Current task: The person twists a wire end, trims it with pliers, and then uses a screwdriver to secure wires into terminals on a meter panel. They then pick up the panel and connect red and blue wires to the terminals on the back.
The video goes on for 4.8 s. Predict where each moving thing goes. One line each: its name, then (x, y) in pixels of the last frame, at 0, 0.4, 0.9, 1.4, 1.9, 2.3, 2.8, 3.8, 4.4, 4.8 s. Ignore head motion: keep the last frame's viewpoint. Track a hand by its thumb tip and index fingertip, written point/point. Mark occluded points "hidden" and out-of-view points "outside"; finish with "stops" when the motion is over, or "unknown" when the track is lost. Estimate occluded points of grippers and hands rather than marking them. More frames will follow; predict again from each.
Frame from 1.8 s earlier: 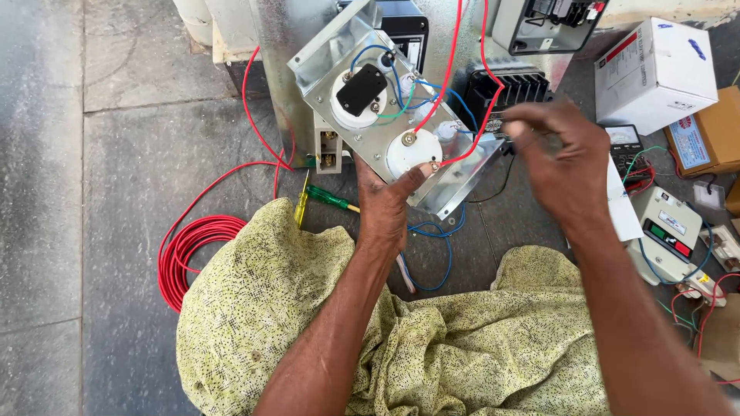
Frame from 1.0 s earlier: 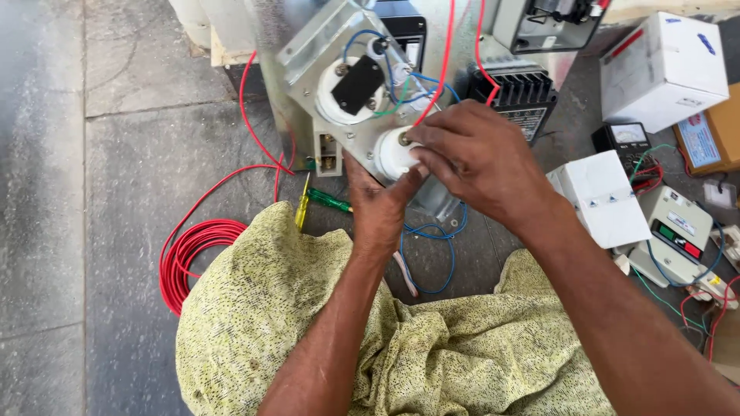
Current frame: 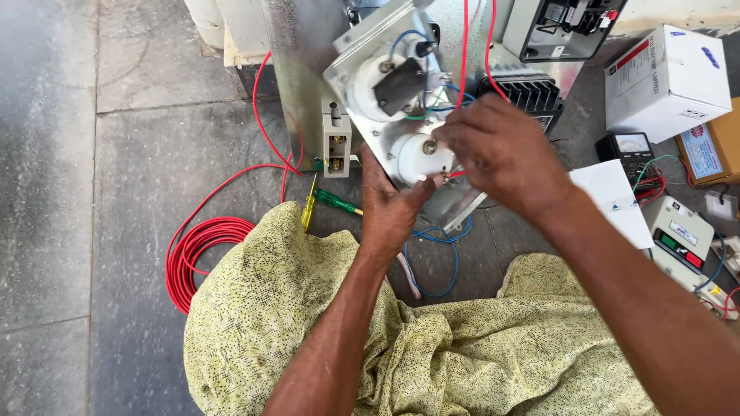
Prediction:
metal meter panel with two white round meters: (405, 120) (409, 119) (411, 119) (404, 119) (405, 120) (406, 120) (405, 120) (401, 120) (389, 116) (395, 117)
left hand: (438, 177)/(399, 130) (429, 178)/(394, 127) (432, 179)/(392, 124) (432, 175)/(376, 134) (434, 176)/(390, 129) (435, 176)/(385, 130) (431, 175)/(389, 132) (430, 176)/(391, 131) (419, 171)/(376, 121) (425, 169)/(383, 119)
right hand: (448, 145)/(433, 133) (458, 134)/(448, 124) (441, 138)/(448, 125) (440, 158)/(438, 141) (435, 155)/(443, 149) (447, 158)/(454, 139) (435, 152)/(438, 163) (432, 153)/(441, 149) (468, 215)/(467, 208) (458, 226)/(459, 223)

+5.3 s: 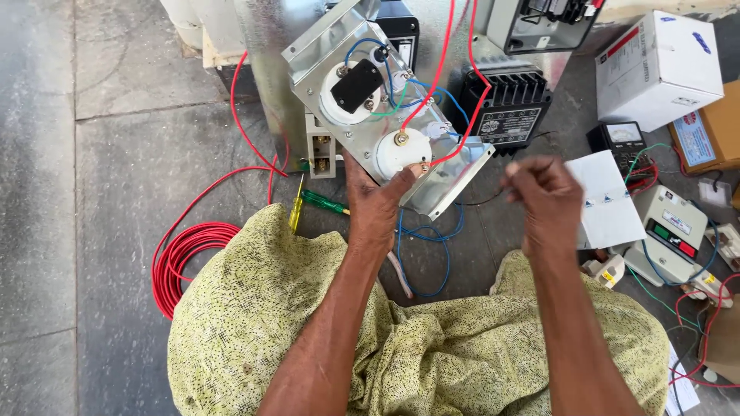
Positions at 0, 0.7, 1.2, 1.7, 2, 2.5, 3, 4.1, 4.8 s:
small metal nut: hidden hidden hidden hidden hidden hidden hidden (479, 157) (418, 169)
right hand: (511, 172)/(518, 171) (425, 186)/(427, 169) (425, 183)/(424, 161) (424, 185)/(421, 160) (425, 186)/(424, 166) (455, 160)/(457, 145) (464, 243)/(464, 235) (483, 166)/(487, 155) (423, 177)/(426, 161)

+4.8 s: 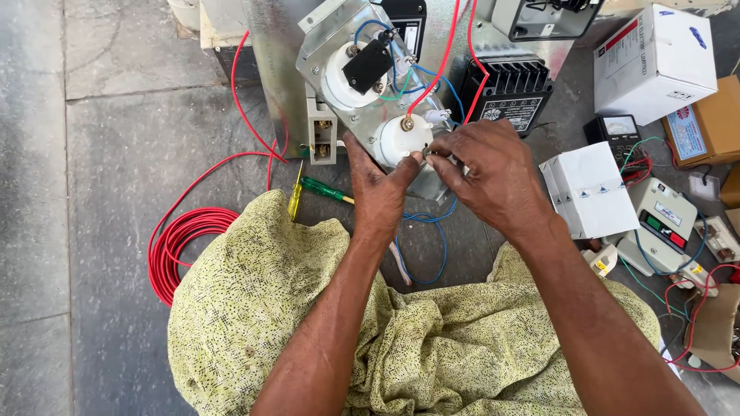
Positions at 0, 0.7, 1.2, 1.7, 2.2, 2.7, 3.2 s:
right hand: (431, 163)/(436, 146) (434, 163)/(440, 144) (434, 161)/(445, 144) (434, 162)/(448, 148) (438, 165)/(439, 145) (436, 163)/(445, 145) (445, 135)/(462, 139)

